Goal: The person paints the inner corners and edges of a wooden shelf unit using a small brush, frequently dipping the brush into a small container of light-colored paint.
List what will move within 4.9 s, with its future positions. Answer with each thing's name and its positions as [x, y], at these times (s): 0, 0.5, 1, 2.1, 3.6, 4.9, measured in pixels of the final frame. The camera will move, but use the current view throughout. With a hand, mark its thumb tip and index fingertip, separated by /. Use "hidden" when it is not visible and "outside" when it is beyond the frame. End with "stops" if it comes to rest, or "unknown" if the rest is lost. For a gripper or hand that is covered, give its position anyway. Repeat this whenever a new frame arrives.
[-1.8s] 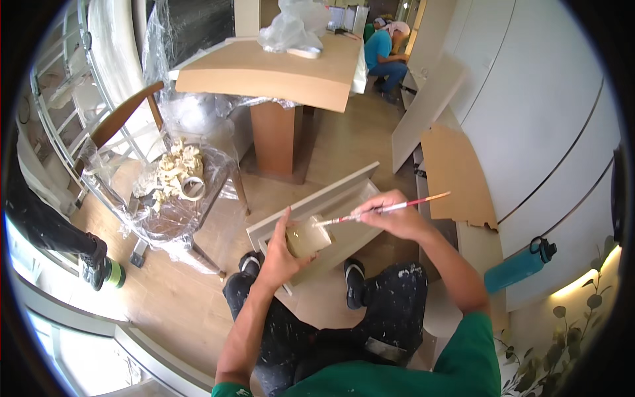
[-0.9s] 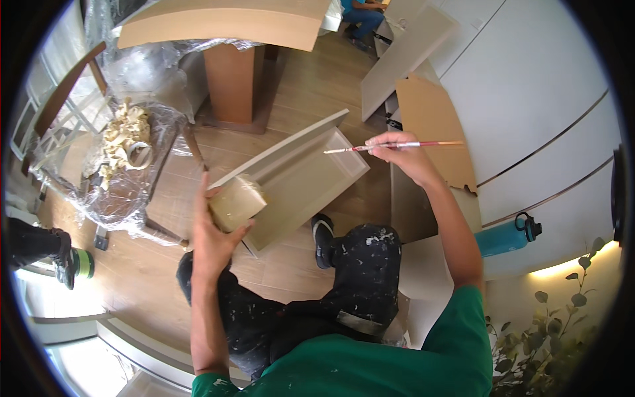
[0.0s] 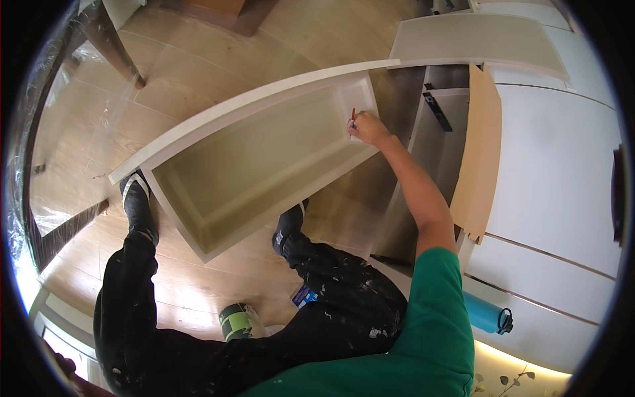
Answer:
small red and white paintbrush: [352, 122] [348, 124] [345, 120] [355, 117] [350, 120] [398, 367]
left hand: [96, 239]/[73, 233] [145, 176]/[141, 173] [143, 174]/[148, 172] [145, 176]/[149, 174] [152, 179]/[144, 176] [232, 354]/[128, 354]
right hand: [351, 131]/[353, 128] [348, 134]/[352, 130] [357, 127]/[354, 126] [364, 127]/[364, 125] [366, 127]/[363, 127] [340, 380]/[329, 376]

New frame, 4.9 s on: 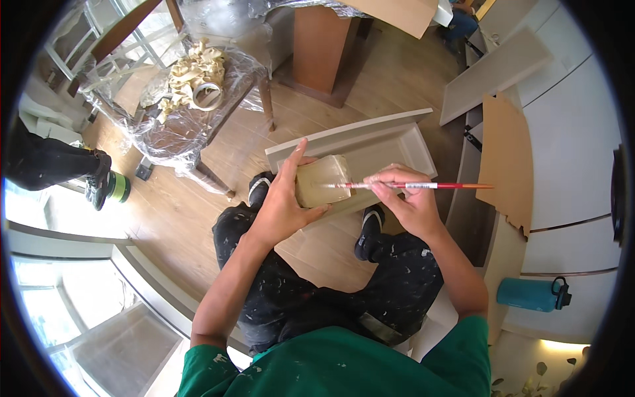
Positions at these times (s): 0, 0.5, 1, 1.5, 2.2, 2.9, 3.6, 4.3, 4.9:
small red and white paintbrush: [407, 186] [423, 175] [441, 170] [434, 153] [359, 185] [319, 193] [314, 191] [318, 193] [319, 192]
small square container of cream paint: [323, 182] [325, 184] [321, 182] [315, 176] [251, 162] [241, 148] [240, 148] [243, 148] [246, 147]
left hand: [325, 209]/[304, 139] [326, 210]/[305, 140] [326, 208]/[300, 139] [320, 204]/[293, 136] [269, 181]/[207, 137] [268, 161]/[204, 123] [266, 161]/[205, 123] [270, 160]/[205, 123] [272, 162]/[210, 121]
right hand: [377, 186]/[372, 183] [392, 183]/[387, 176] [413, 178]/[407, 169] [409, 160]/[403, 153] [355, 180]/[347, 182] [309, 184]/[305, 186] [308, 184]/[303, 184] [307, 184]/[301, 183] [315, 186]/[308, 185]

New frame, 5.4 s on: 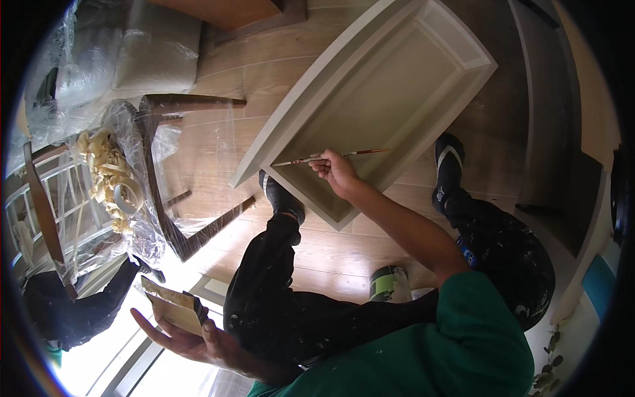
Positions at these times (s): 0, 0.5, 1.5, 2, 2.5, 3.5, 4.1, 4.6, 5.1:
small red and white paintbrush: [331, 157] [331, 158] [363, 142] [390, 393] outside [411, 118] [349, 153] [343, 159] [340, 153]
small square container of cream paint: [174, 307] [174, 307] [200, 294] [253, 317] [258, 323] [204, 313] [170, 314] stops
left hand: [205, 315]/[132, 309] [198, 322]/[134, 308] [235, 308]/[150, 292] [289, 319]/[182, 300] [291, 326]/[186, 302] [237, 326]/[153, 304] [190, 329]/[139, 317] stops
right hand: [323, 152]/[314, 156] [322, 153]/[313, 157] [354, 136]/[347, 142] [318, 378]/[312, 355] [309, 381]/[308, 362] [379, 148]/[374, 139] [341, 179]/[344, 176] [339, 180]/[342, 178] [338, 179]/[339, 178]

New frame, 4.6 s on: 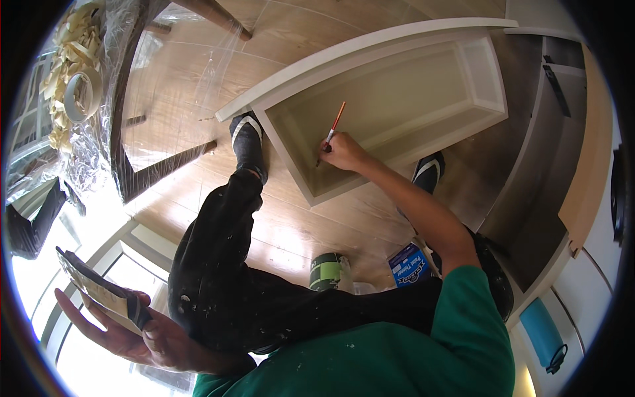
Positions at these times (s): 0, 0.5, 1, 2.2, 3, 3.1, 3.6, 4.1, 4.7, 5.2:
small red and white paintbrush: [331, 133] [334, 126] [336, 133] [340, 131] [335, 131] [334, 129] [339, 135] [495, 189] [489, 385] [488, 396]
small square container of cream paint: [104, 293] [106, 295] [103, 294] [104, 295] [102, 296] [101, 294] [131, 288] [206, 261] [397, 358] [389, 374]
left hand: [148, 326]/[67, 292] [152, 320]/[69, 295] [150, 316]/[68, 294] [152, 321]/[67, 294] [145, 316]/[64, 297] [148, 315]/[64, 294] [182, 331]/[66, 288] [251, 294]/[107, 252] [387, 360]/[397, 375] [380, 367]/outside
right hand: [321, 153]/[324, 151] [322, 151]/[322, 151] [322, 160]/[324, 160] [326, 154]/[328, 155] [322, 155]/[324, 156] [321, 153]/[324, 154] [323, 161]/[324, 160] [451, 203]/[443, 191] [456, 393]/[456, 385] outside/[449, 395]

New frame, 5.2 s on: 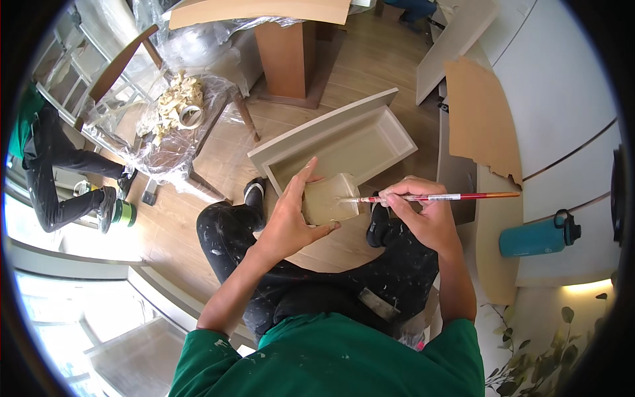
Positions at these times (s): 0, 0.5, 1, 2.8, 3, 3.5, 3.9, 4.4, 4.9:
small red and white paintbrush: [429, 198] [425, 193] [435, 187] [437, 207] [442, 208] [448, 200] [456, 224] [459, 222] [455, 217]
small square container of cream paint: [330, 199] [323, 195] [315, 188] [166, 149] stops
beige wooden drawer: [337, 151] [337, 151] [337, 151] [337, 151] [346, 151] [345, 158] [350, 148] [349, 155] [340, 165]
left hand: [334, 226]/[314, 156] [329, 225]/[305, 153] [320, 217]/[294, 147] [292, 112]/[290, 92] [356, 108]/[350, 86] [374, 105]/[369, 98] [369, 88]/[361, 81] [341, 89]/[329, 80] [329, 107]/[318, 93]
right hand: [386, 202]/[382, 200] [397, 198]/[390, 189] [412, 194]/[405, 184] [442, 201]/[425, 196] [442, 206]/[428, 199] [448, 204]/[442, 195] [448, 218]/[439, 211] [449, 223]/[457, 201] [463, 197]/[463, 189]

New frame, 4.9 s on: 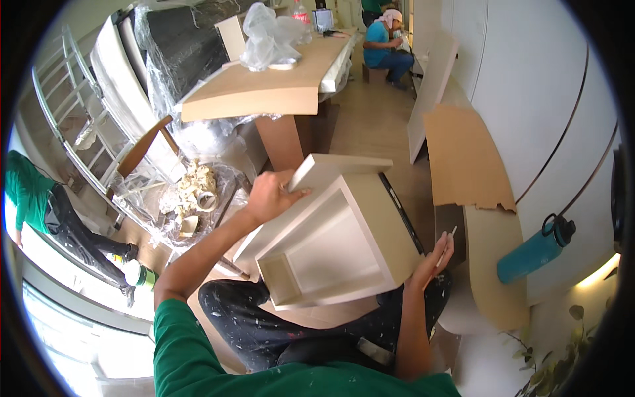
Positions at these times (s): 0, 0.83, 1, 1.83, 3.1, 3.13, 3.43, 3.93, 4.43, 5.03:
small red and white paintbrush: [440, 260] [434, 270] [444, 258] [326, 169] [292, 165] [292, 164] [280, 162] [273, 156] [267, 153] [258, 150]
beige wooden drawer: [327, 236] [349, 231] [355, 225] [269, 213] [265, 229] [265, 229] [262, 228] [260, 227] stops
left hand: [306, 192]/[298, 182] [311, 184]/[310, 176] [304, 182]/[303, 175] [210, 224]/[209, 226] [221, 223]/[210, 222] [220, 223]/[209, 222] [214, 224]/[209, 223] [214, 225]/[206, 221] stops
right hand: [442, 241]/[445, 233] [441, 251]/[439, 240] [453, 241]/[451, 228] [308, 144]/[321, 126] [274, 144]/[281, 124] [272, 144]/[279, 124] [261, 144]/[267, 126] [252, 138]/[257, 123] [247, 138]/[253, 121] [241, 138]/[244, 122]

